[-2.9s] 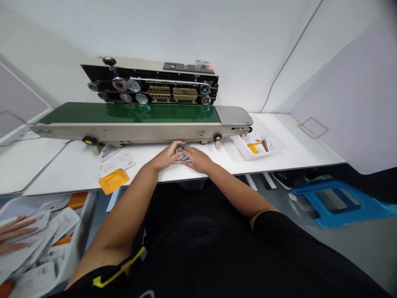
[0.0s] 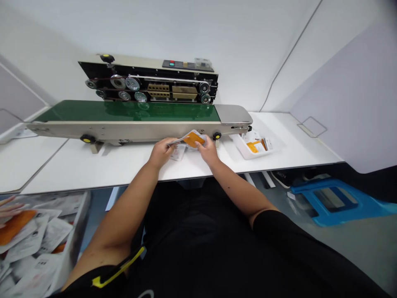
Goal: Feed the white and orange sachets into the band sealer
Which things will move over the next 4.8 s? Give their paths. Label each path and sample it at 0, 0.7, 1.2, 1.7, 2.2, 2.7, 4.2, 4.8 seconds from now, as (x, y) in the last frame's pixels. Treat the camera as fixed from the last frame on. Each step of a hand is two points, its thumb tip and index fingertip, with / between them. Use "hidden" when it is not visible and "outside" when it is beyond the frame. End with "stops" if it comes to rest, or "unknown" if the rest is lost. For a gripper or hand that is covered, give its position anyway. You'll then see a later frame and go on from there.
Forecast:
left hand: (177, 144)/(180, 142) (183, 152)/(184, 151) (184, 155)/(183, 151) (178, 153)/(181, 146) (177, 146)/(175, 146) (181, 148)/(177, 145) (182, 150)/(183, 138) (181, 149)/(182, 147)

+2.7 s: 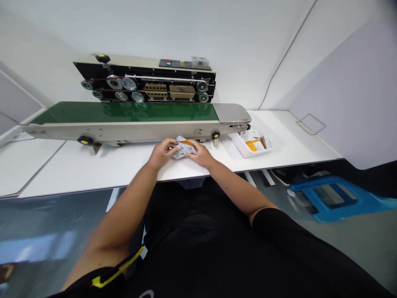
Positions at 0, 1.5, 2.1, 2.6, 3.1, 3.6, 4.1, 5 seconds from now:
left hand: (179, 148)/(176, 145) (180, 150)/(181, 138) (179, 149)/(181, 146) (181, 151)/(179, 138) (181, 150)/(180, 135) (183, 151)/(185, 143) (183, 153)/(183, 137) (177, 146)/(178, 141)
right hand: (185, 154)/(184, 143) (189, 147)/(187, 142) (186, 149)/(185, 146) (189, 147)/(188, 142) (189, 146)/(186, 143) (189, 147)/(188, 146) (189, 146)/(186, 145) (210, 136)/(205, 134)

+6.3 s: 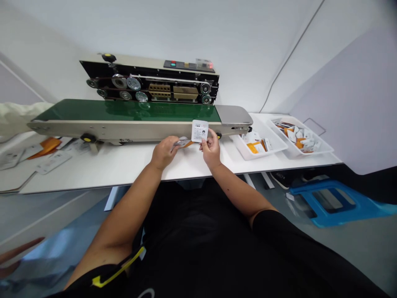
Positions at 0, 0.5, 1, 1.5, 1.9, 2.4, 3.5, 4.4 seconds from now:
white printed sachet: (200, 131) (237, 87) (232, 94) (217, 100) (204, 98) stops
right hand: (203, 139)/(207, 130) (236, 97)/(243, 86) (230, 102)/(236, 94) (220, 101)/(222, 97) (215, 98)/(216, 94) (186, 149)/(185, 143) (189, 148)/(187, 147) (193, 143)/(192, 142)

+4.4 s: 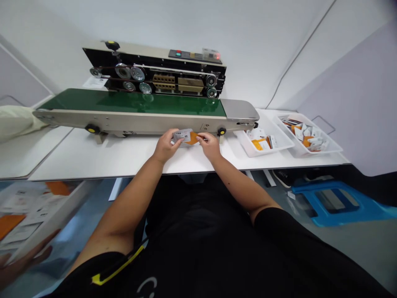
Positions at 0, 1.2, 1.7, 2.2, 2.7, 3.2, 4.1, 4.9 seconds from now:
orange sachet: (194, 137) (211, 104) (229, 85) (220, 89) (211, 89) (191, 87) (77, 87) (77, 87)
right hand: (197, 137)/(195, 136) (221, 110)/(220, 107) (234, 93)/(236, 91) (225, 97)/(229, 93) (219, 96)/(223, 90) (201, 87)/(210, 89) (190, 141)/(190, 141) (191, 139)/(188, 136)

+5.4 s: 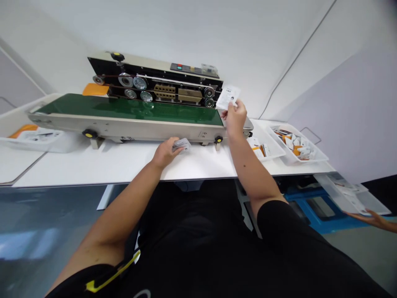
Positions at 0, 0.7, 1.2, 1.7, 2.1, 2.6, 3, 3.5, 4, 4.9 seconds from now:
white printed sachet: (228, 98) (119, 86) (119, 86) (119, 86) (119, 86) (119, 86) (119, 86) (119, 86) hidden hidden
white printed sachet: hidden hidden hidden (191, 142) (215, 107) (212, 104) (198, 101) stops
left hand: (182, 149)/(179, 141) (181, 147)/(175, 138) (183, 148)/(176, 140) (180, 144)/(172, 138) (179, 145)/(172, 138) (178, 145)/(172, 139) (177, 146)/(172, 140) (177, 145)/(171, 139) (178, 146)/(171, 139) (184, 150)/(179, 148)
right hand: (227, 103)/(224, 103) (204, 119)/(201, 113) (188, 142)/(185, 142) (199, 134)/(198, 138) (218, 108)/(220, 105) (214, 100)/(220, 95) (217, 97)/(216, 94) (185, 146)/(185, 137) (185, 148)/(185, 143) (188, 142)/(191, 147)

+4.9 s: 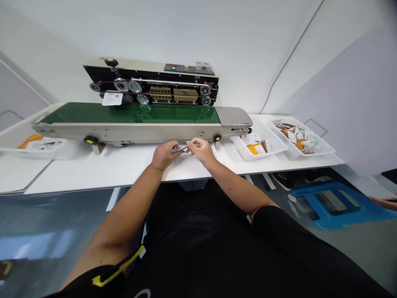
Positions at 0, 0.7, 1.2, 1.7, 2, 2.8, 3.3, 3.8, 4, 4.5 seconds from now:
white printed sachet: hidden (212, 102) (110, 99) (110, 99) (110, 99) (110, 99) (110, 99) (110, 99) (110, 99) hidden
white printed sachet: hidden hidden (168, 153) (176, 149) (179, 146) (208, 97) (189, 100) stops
orange sachet: (252, 149) (252, 149) (252, 149) (252, 149) (252, 149) (252, 149) (252, 149) (252, 149) (249, 146) (255, 136)
left hand: (183, 150)/(178, 148) (181, 149)/(177, 145) (172, 142)/(170, 139) (177, 145)/(173, 138) (178, 146)/(178, 146) (182, 150)/(179, 147) (183, 150)/(180, 150) (186, 153)/(181, 155) stops
right hand: (186, 142)/(189, 147) (218, 103)/(224, 96) (192, 132)/(193, 129) (183, 151)/(184, 153) (185, 144)/(186, 142) (212, 100)/(215, 99) (267, 123)/(268, 116) (256, 154)/(252, 141) (252, 154)/(247, 143) (251, 145)/(251, 140)

